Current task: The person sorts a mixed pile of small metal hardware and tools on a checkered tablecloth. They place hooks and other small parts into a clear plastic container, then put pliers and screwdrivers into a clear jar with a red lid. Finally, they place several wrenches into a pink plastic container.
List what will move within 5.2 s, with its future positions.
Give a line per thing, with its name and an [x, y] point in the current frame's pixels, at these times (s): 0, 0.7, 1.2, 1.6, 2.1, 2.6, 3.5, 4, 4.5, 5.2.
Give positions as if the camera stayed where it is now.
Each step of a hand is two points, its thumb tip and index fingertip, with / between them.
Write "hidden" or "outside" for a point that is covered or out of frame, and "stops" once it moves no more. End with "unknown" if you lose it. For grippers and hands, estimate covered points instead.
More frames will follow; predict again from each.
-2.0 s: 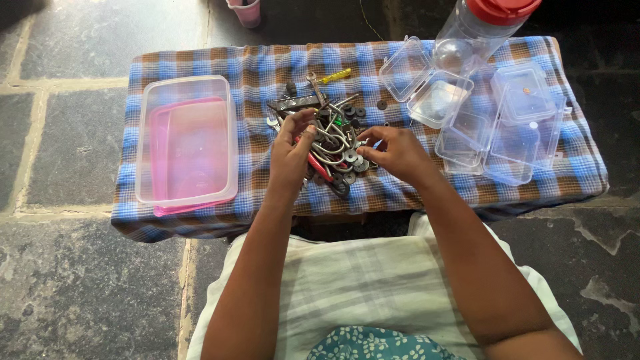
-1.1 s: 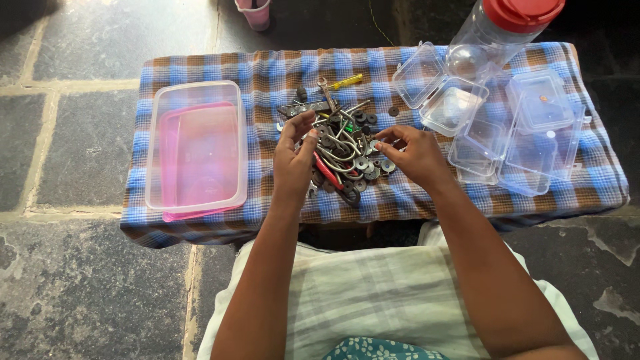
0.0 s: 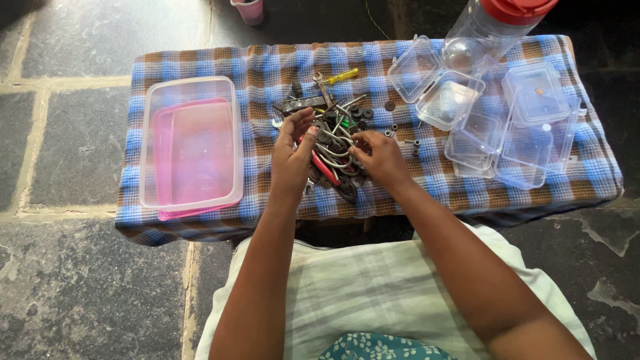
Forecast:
clear hinged rectangular plastic case: [542, 127] [542, 127] [523, 124] [412, 91] [308, 137] [269, 143] [247, 152] stops
large translucent plastic tub: [192, 143] [192, 143] [192, 143] [192, 143] [192, 143] [143, 152] [128, 150] stops
left hand: [314, 128]/[311, 112] [319, 135]/[317, 118] [319, 133]/[318, 117] [288, 122]/[287, 105] [245, 154]/[205, 128] [193, 162]/[189, 152] [238, 148]/[243, 139] [235, 149]/[242, 146] [276, 137]/[274, 122] [292, 127]/[294, 118]
right hand: [350, 150]/[353, 138] [402, 121]/[407, 106] [456, 113]/[469, 102] [418, 143]/[411, 130] [362, 156]/[352, 148] [328, 162]/[317, 158] [312, 186]/[311, 147] [331, 166]/[345, 145] [363, 145]/[371, 128] [375, 135]/[373, 125]

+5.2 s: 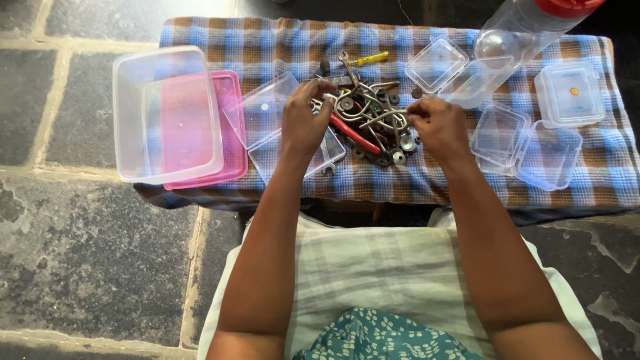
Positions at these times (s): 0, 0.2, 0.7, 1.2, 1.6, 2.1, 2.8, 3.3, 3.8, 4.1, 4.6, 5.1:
metal J-hook: [386, 114] [391, 96] [361, 114] [250, 127] [257, 154] [235, 154] [241, 152] [253, 134] [251, 153] [262, 143] stops
metal J-hook: hidden hidden hidden hidden hidden hidden hidden hidden hidden hidden [371, 110] [371, 89]
left hand: [331, 99]/[333, 91] [335, 100]/[338, 89] [351, 124]/[354, 110] [262, 133]/[249, 119] [274, 156]/[264, 159] [246, 145]/[241, 140] [254, 149]/[253, 151] [253, 148]/[252, 151] [254, 149]/[253, 151] [253, 150]/[253, 150] [261, 137]/[252, 142] [265, 135]/[258, 138]
right hand: [409, 116]/[408, 106] [420, 103]/[419, 94] [382, 119]/[378, 111] [337, 140]/[331, 129] [280, 161]/[275, 153] [269, 168]/[256, 159] [266, 167]/[260, 156] [270, 159]/[271, 151] [280, 149]/[274, 143] [305, 135]/[294, 127] [380, 119]/[381, 108] [389, 99]/[391, 99]

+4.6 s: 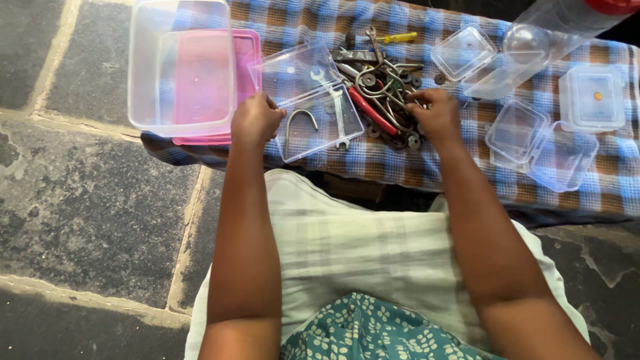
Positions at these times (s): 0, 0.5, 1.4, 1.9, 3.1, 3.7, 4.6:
metal J-hook: [402, 98] [407, 75] [358, 133] [296, 104] [305, 111] [312, 111] [312, 111]
metal J-hook: hidden hidden hidden hidden [398, 104] [380, 90] [291, 108]
left hand: [286, 112]/[275, 116] [291, 110]/[282, 113] [342, 126]/[338, 116] [295, 127]/[281, 123] [301, 128]/[291, 122] [324, 95]/[324, 93] [290, 125]/[283, 126]
right hand: [409, 108]/[412, 97] [424, 89]/[425, 88] [356, 113]/[349, 116] [378, 93]/[370, 93] [408, 138]/[407, 126] [402, 92]/[401, 88] [392, 95]/[391, 83]

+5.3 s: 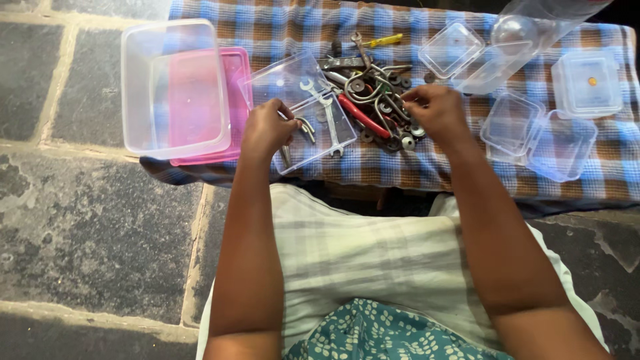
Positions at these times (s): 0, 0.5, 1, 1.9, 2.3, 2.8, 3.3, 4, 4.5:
metal J-hook: [384, 103] [382, 105] [379, 104] [388, 76] [347, 112] [302, 94] [279, 123] [282, 129] hidden
metal J-hook: hidden hidden hidden hidden hidden hidden [381, 103] [376, 102] [411, 95]
left hand: [300, 123]/[290, 120] [307, 124]/[298, 113] [310, 126]/[299, 112] [319, 102]/[319, 87] [353, 134]/[355, 80] [294, 102]/[294, 99] [277, 130]/[268, 121] [292, 117]/[284, 108] [301, 109]/[293, 98]
right hand: [406, 104]/[404, 95] [387, 103]/[389, 94] [383, 112]/[382, 109] [411, 83]/[406, 76] [360, 108]/[361, 100] [367, 99]/[359, 92] [417, 76]/[411, 69] [396, 117]/[393, 112] [416, 95]/[420, 91]

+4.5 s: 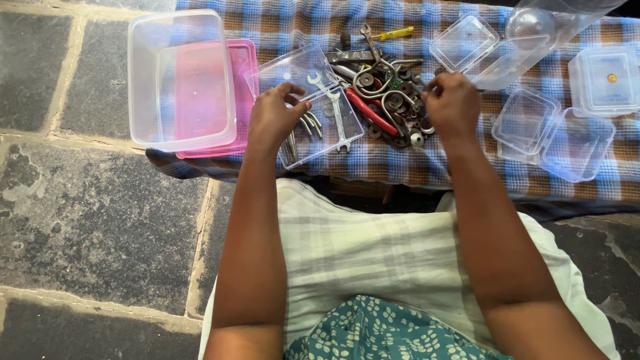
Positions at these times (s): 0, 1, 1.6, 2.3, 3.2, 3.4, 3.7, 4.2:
metal J-hook: [420, 92] [332, 101] [336, 111] stops
metal J-hook: [367, 92] [367, 92] [361, 83] [386, 68] [321, 92] [316, 100] [324, 105] [331, 109]
left hand: [309, 105]/[301, 94] [315, 112]/[305, 96] [320, 120]/[309, 102] [319, 115]/[312, 98] [312, 105]/[310, 107] [310, 110]/[310, 112] [318, 116]/[314, 116] [327, 118]/[317, 113]
right hand: [425, 93]/[429, 89] [349, 127]/[340, 115] [365, 113]/[361, 89] [400, 71]/[402, 72] [363, 100]/[360, 89] [371, 99]/[368, 89] [390, 88]/[387, 80] [425, 83]/[421, 75]

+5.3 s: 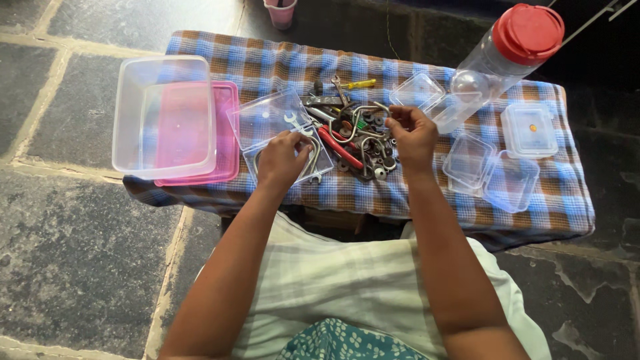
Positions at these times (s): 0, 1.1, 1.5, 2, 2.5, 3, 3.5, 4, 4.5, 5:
metal J-hook: [368, 146] [368, 146] [368, 146] [361, 137] [371, 123] [325, 127] [297, 126] [303, 135] stops
left hand: [310, 147]/[307, 144] [304, 160]/[299, 154] [299, 159]/[296, 152] [303, 133]/[299, 131] [299, 127]/[300, 123] [315, 142]/[313, 134] [289, 131]/[285, 125] [296, 133]/[294, 125] [299, 123]/[295, 121] [294, 118]/[293, 115]
right hand: [387, 120]/[390, 110] [370, 132]/[366, 127] [369, 126]/[365, 120] [357, 151]/[364, 148] [373, 132]/[376, 132] [340, 152]/[337, 151] [357, 135]/[352, 133] [380, 124]/[375, 120] [374, 138]/[372, 127] [362, 138]/[358, 136]

